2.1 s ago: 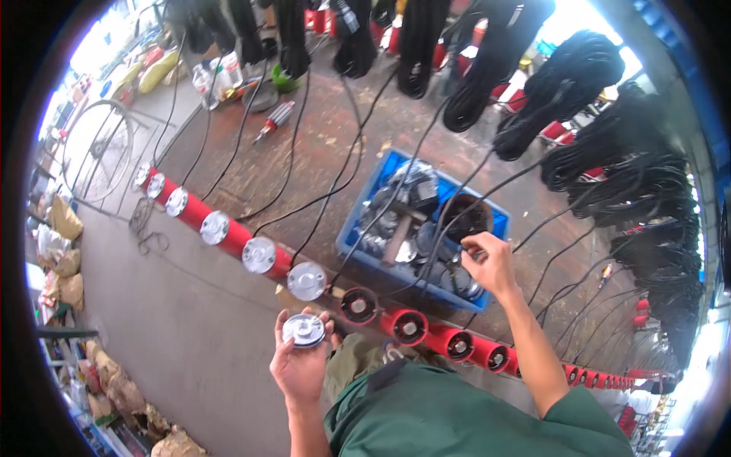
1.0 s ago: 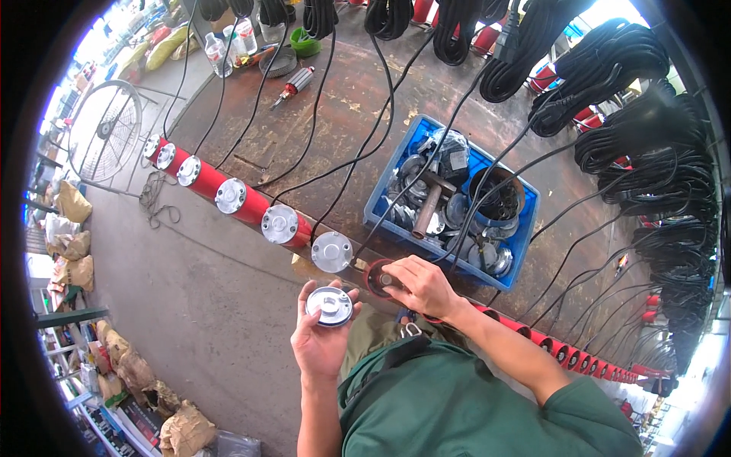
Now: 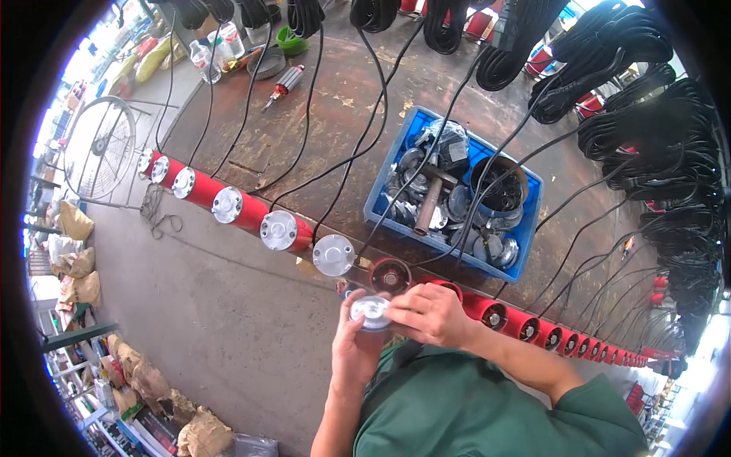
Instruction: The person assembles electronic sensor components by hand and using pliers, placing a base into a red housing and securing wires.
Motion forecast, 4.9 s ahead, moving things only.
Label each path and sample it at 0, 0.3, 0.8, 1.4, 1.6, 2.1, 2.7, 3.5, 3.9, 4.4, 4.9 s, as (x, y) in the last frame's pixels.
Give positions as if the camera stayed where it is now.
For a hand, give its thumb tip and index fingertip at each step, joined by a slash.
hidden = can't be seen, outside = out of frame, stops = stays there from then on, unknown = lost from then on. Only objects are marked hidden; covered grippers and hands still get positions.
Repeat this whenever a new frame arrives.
round silver metal end cap: (370, 312) (407, 292) (389, 282) (395, 280) (395, 279) (394, 281) (392, 280) (401, 280) stops
hammer with brown handle: (431, 200) (431, 200) (431, 200) (431, 200) (431, 200) (431, 200) (431, 200) (465, 224) (422, 297) (419, 300) (417, 290)
left hand: (352, 313)/(358, 288) (380, 310)/(387, 299) (406, 305)/(371, 261) (405, 301)/(381, 261) (404, 299)/(386, 267) (401, 302)/(391, 276) (402, 302)/(393, 274) (417, 297)/(387, 253) (410, 295)/(386, 253) (411, 297)/(387, 254) (419, 295)/(390, 251)
right hand: (397, 327)/(389, 306) (420, 300)/(421, 285) (402, 282)/(403, 273) (418, 287)/(413, 272) (417, 287)/(413, 272) (415, 285)/(411, 273) (410, 268)/(410, 256) (455, 262)/(458, 273) (423, 315)/(438, 313) (422, 317)/(437, 313) (424, 311)/(438, 307)

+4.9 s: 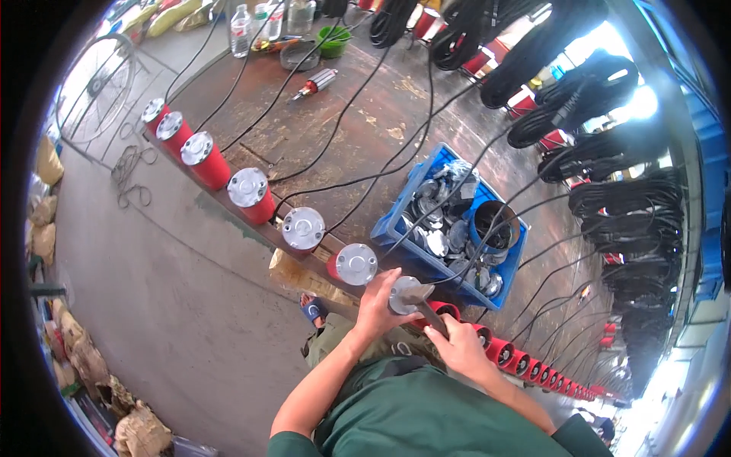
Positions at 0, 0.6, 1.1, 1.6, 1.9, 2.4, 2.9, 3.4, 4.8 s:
round silver metal end cap: (404, 295) (414, 292) (405, 295) (397, 293) (386, 290) (398, 291) (412, 298) stops
hammer with brown handle: (427, 307) (433, 308) (431, 301) (412, 232) stops
green-handled pliers: hidden hidden hidden hidden (476, 269) (533, 280) (456, 301) (449, 288) (458, 298)
left hand: (416, 314)/(399, 270) (424, 313)/(403, 265) (418, 311)/(399, 269) (412, 310)/(397, 272) (406, 300)/(384, 270) (412, 309)/(389, 267) (422, 316)/(408, 270) stops
right hand: (428, 328)/(438, 326) (435, 322)/(441, 322) (435, 318)/(438, 328) (476, 277)/(493, 265) (467, 282)/(481, 262) (542, 268)/(540, 266) (474, 320)/(459, 282) (476, 304)/(449, 280) (485, 302)/(467, 286)

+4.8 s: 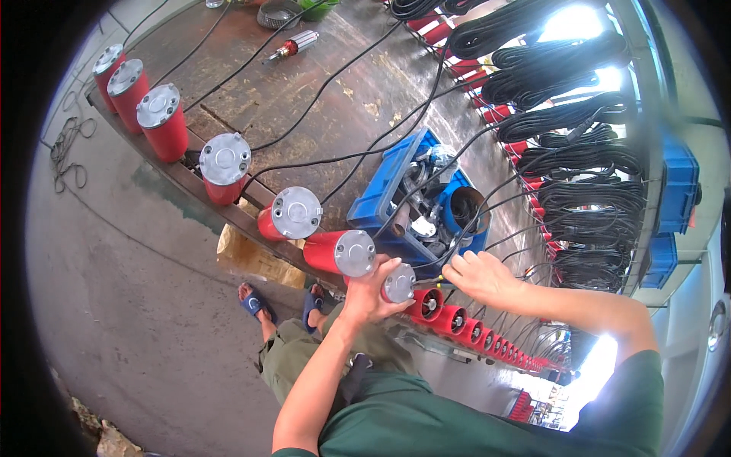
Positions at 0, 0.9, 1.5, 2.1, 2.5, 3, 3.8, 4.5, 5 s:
round silver metal end cap: hidden hidden hidden hidden (401, 190) (401, 190) (401, 190) (401, 190) (383, 175)
green-handled pliers: (443, 282) (444, 302) (442, 282) (457, 311) hidden hidden hidden hidden hidden
right hand: (468, 286)/(453, 271) (459, 330)/(448, 318) (467, 313)/(461, 294) (471, 352)/(452, 324) (457, 281)/(467, 249) (455, 214)/(454, 210) (443, 216)/(444, 211) (449, 206)/(451, 200) (434, 207)/(434, 206)

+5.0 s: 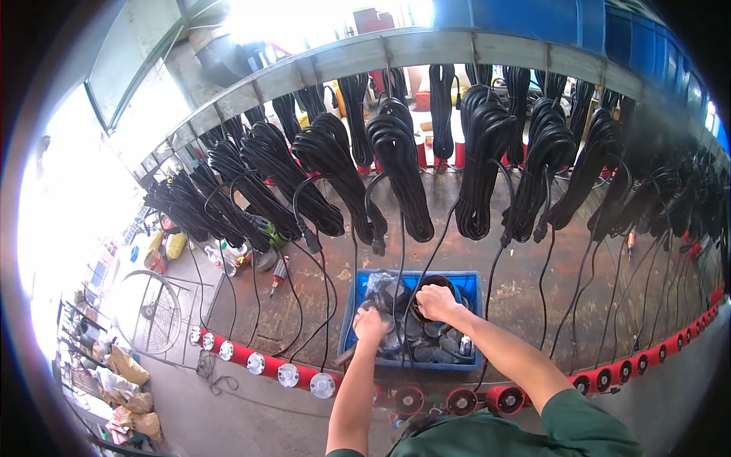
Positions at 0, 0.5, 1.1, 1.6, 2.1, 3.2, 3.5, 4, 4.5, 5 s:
round silver metal end cap: (372, 313) (364, 321) (438, 364) (434, 377) (412, 376) (357, 416) (360, 417) (362, 421) (364, 424) (385, 421)
left hand: (387, 323)/(372, 313) (383, 330)/(360, 305) (444, 377)/(444, 351) (420, 379)/(431, 353) (416, 396)/(404, 355) (349, 422)/(344, 401) (350, 422)/(345, 403) unknown
right hand: (422, 307)/(425, 305) (437, 288)/(440, 285) (469, 316)/(472, 313) (440, 362)/(438, 356) (433, 370)/(437, 361) (449, 288)/(448, 284) (445, 299)/(449, 300) (410, 407)/(408, 394) (415, 407)/(408, 395) (409, 428)/(401, 413)

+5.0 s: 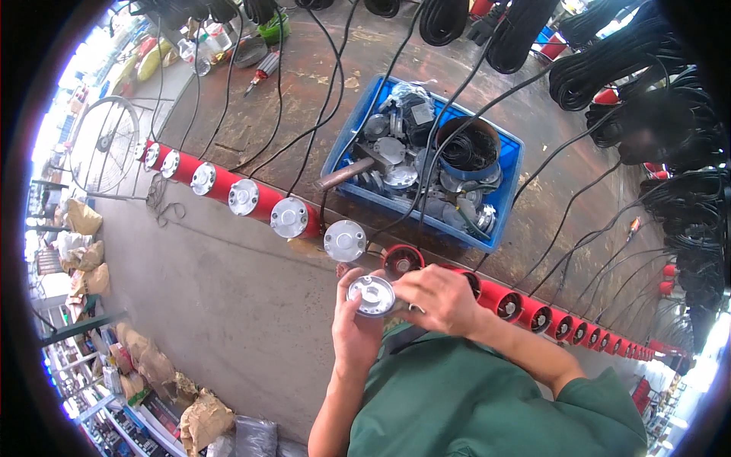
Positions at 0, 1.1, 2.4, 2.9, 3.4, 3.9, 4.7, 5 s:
round silver metal end cap: (371, 295) (405, 269) (405, 268) (403, 267) (403, 268) (404, 265) (410, 263) (411, 262)
hammer with brown handle: (348, 171) (348, 171) (348, 171) (348, 171) (348, 171) (364, 161) (432, 274) (429, 281)
left hand: (354, 294)/(357, 268) (417, 294)/(387, 244) (412, 287)/(395, 252) (411, 287)/(395, 252) (412, 289)/(400, 257) (425, 284)/(392, 240) (428, 284)/(398, 239) (426, 282)/(398, 238)
right hand: (399, 311)/(398, 288) (421, 270)/(423, 259) (427, 274)/(422, 256) (426, 273)/(423, 257) (399, 224)/(402, 213) (355, 157)/(360, 165) (439, 297)/(445, 288) (437, 295)/(447, 289)

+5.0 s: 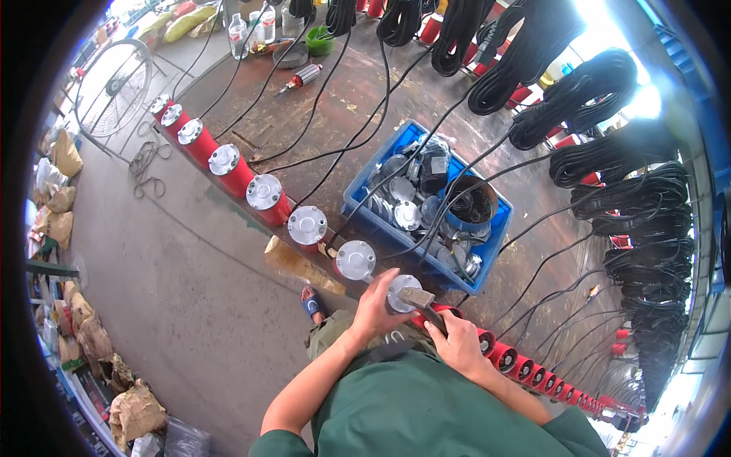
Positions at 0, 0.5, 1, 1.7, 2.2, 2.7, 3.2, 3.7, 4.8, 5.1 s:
round silver metal end cap: (403, 292) (404, 292) (408, 292) (410, 291) (408, 292) (410, 292) (403, 292) (387, 293) (395, 293) (399, 293)
hammer with brown handle: (426, 308) (428, 304) (423, 311) (427, 306) (429, 304) (450, 305) (419, 312) (422, 287) (439, 258) (439, 258)
green-handled pliers: hidden hidden hidden hidden hidden hidden hidden hidden (457, 241) (496, 251)
right hand: (426, 324)/(434, 320) (430, 323)/(435, 318) (427, 326)/(434, 319) (433, 322)/(440, 315) (434, 326)/(438, 318) (438, 324)/(443, 313) (426, 328)/(435, 318) (425, 312)/(429, 304) (445, 254)/(454, 241) (492, 246)/(492, 245)

